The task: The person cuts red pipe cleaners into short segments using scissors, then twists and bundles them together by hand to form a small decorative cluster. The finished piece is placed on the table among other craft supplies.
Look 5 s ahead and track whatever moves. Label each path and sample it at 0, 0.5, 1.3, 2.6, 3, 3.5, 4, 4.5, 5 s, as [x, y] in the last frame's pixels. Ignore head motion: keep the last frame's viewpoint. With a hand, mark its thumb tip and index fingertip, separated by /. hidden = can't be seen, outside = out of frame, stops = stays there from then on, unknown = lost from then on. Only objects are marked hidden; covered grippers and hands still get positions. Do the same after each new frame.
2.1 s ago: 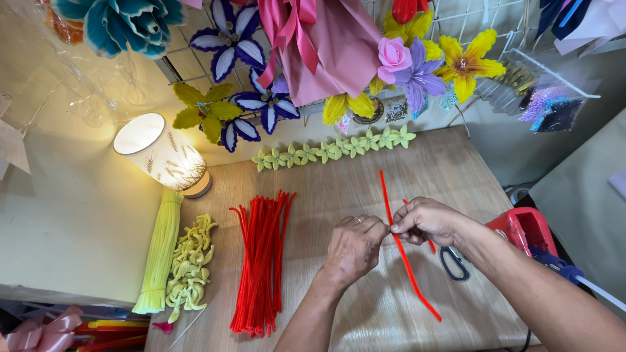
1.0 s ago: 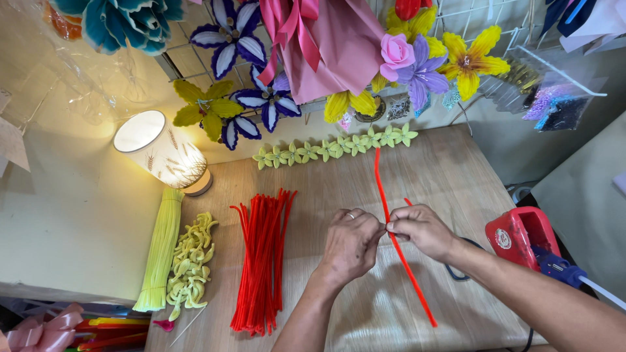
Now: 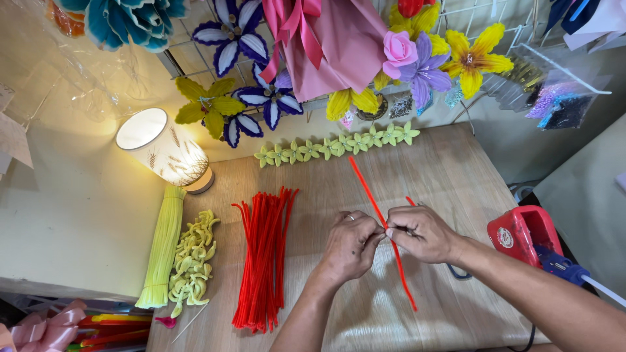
red pipe cleaner cluster: [387, 229] [382, 227] [366, 227] [369, 219] [373, 223] [375, 227] [362, 226] [363, 222] [361, 217]
left hand: [384, 237]/[380, 238] [377, 233]/[379, 232] [370, 230]/[371, 230] [367, 231]/[366, 220] [363, 232]/[366, 226] [370, 236]/[368, 237] [355, 227]/[359, 227] [360, 224]/[361, 228] [368, 226]/[368, 217]
right hand: [389, 230]/[401, 240] [382, 225]/[393, 236] [377, 220]/[387, 223] [385, 215]/[371, 230] [376, 222]/[375, 225] [375, 234]/[373, 240] [385, 230]/[384, 237] [387, 210]/[384, 218] [383, 235]/[377, 244]

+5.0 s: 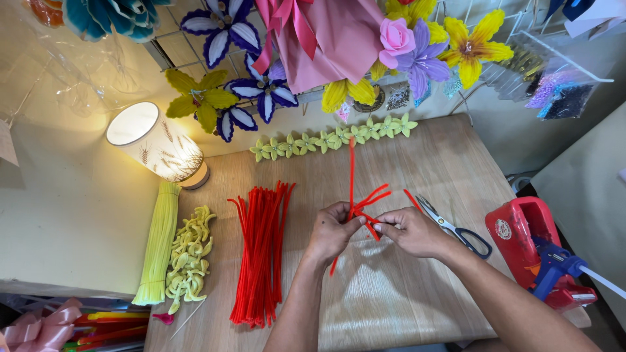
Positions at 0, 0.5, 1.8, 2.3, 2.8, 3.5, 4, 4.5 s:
red pipe cleaner cluster: [359, 210] [372, 210] [371, 213] [372, 222] [376, 227] [370, 220] [373, 216] [367, 209]
left hand: [367, 219]/[366, 210] [370, 223]/[371, 211] [358, 220]/[361, 220] [362, 223]/[363, 223] [365, 226]/[368, 223] [359, 222]/[359, 221] [373, 219]/[374, 220] [365, 211]/[366, 217]
right hand: [381, 228]/[375, 237] [374, 216]/[372, 221] [393, 217]/[393, 224] [384, 222]/[376, 227] [381, 226]/[369, 239] [391, 218]/[391, 233] [373, 222]/[370, 226] [368, 222]/[366, 223]

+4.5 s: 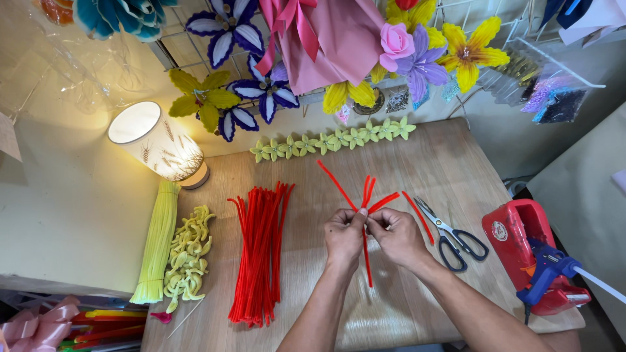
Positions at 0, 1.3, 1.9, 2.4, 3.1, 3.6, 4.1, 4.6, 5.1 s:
red pipe cleaner cluster: [366, 209] [355, 207] [360, 213] [355, 213] [360, 221] [362, 226] [362, 233] [371, 224] [365, 219]
left hand: [364, 211]/[365, 217] [349, 212]/[347, 216] [345, 219]/[345, 223] [350, 214]/[347, 215] [353, 221]/[352, 220] [354, 220]/[356, 222] [354, 224]/[356, 229] [377, 216]/[378, 220] [360, 208]/[371, 206]
right hand: [367, 222]/[365, 224] [380, 225]/[372, 227] [376, 222]/[372, 203] [370, 234]/[360, 232] [366, 238]/[365, 248] [369, 228]/[365, 237] [365, 245]/[359, 249] [372, 233]/[367, 242] [365, 231]/[367, 248]

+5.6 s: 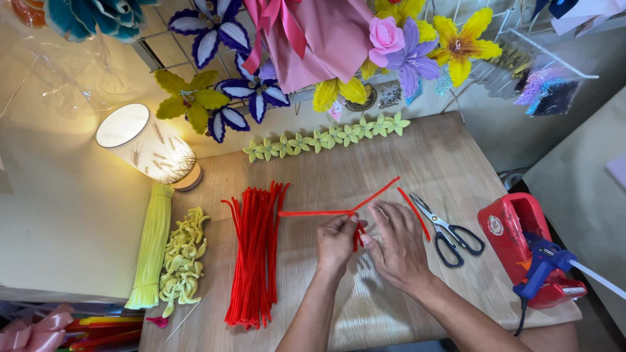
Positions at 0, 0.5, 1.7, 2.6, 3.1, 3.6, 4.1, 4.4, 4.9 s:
red pipe cleaner cluster: [356, 223] [339, 229] [357, 229] [365, 232] [367, 223] stops
black-handled scissors: [443, 227] [436, 222] [466, 234] [473, 233] stops
thin wooden skewer: [447, 215] [447, 215] [447, 215] [389, 221] [388, 221] [390, 222] [384, 220] [379, 218] [387, 216]
left hand: [356, 216]/[363, 217] [335, 224]/[339, 219] [353, 223]/[356, 219] [367, 227]/[369, 224] [368, 222]/[368, 216] [362, 214]/[365, 213] [368, 214]/[369, 214] stops
right hand: [362, 235]/[367, 206] [438, 245]/[444, 222] [445, 215]/[448, 207] [376, 224]/[369, 220] [374, 225]/[371, 224] [370, 213]/[366, 215] [381, 226]/[377, 219] [382, 219]/[380, 219] [377, 215]/[373, 221]

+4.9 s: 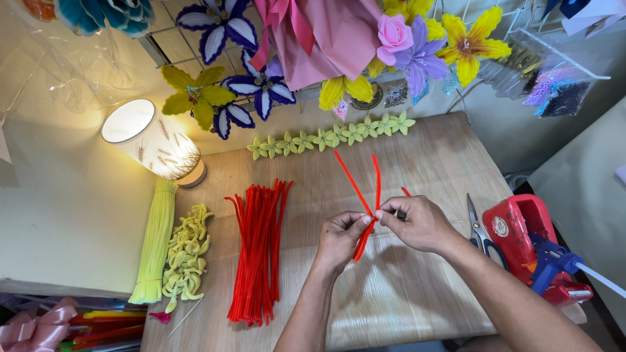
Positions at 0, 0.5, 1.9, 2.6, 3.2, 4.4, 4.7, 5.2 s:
thin wooden skewer: [393, 215] [390, 221] [395, 222] [396, 221] [409, 215] [430, 218] [431, 218] [395, 210]
left hand: [372, 216]/[374, 217] [374, 216]/[376, 216] [373, 216]/[375, 216] [370, 215]/[372, 216] [370, 221]/[369, 217] [380, 226]/[379, 226] [382, 226]/[378, 224] [377, 224]/[372, 219]
right hand: [381, 215]/[377, 220] [387, 239]/[383, 228] [384, 240]/[382, 232] [393, 233]/[384, 232] [392, 218]/[390, 221] [389, 224]/[382, 222] [387, 224]/[390, 226] [382, 226]/[384, 219]

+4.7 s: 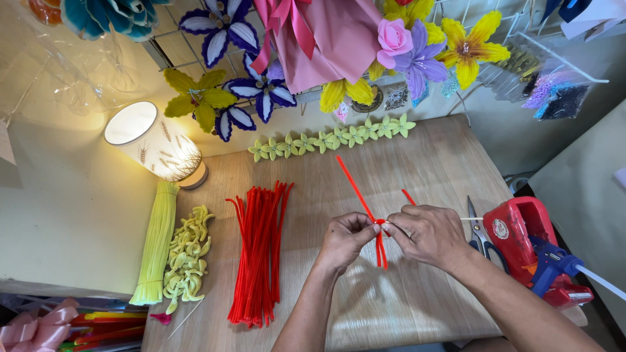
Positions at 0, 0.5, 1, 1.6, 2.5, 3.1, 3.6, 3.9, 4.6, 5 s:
thin wooden skewer: [430, 220] [395, 212] [403, 208] [396, 218] [426, 201] [426, 201] [419, 214] [392, 220] stops
right hand: [388, 226]/[390, 228] [382, 228]/[384, 221] [385, 202]/[379, 209] [383, 226]/[378, 220] [384, 220]/[387, 219] [391, 225]/[388, 220] [388, 219]/[391, 226] [388, 227]/[383, 225] [394, 237]/[391, 230] [390, 217]/[390, 228]

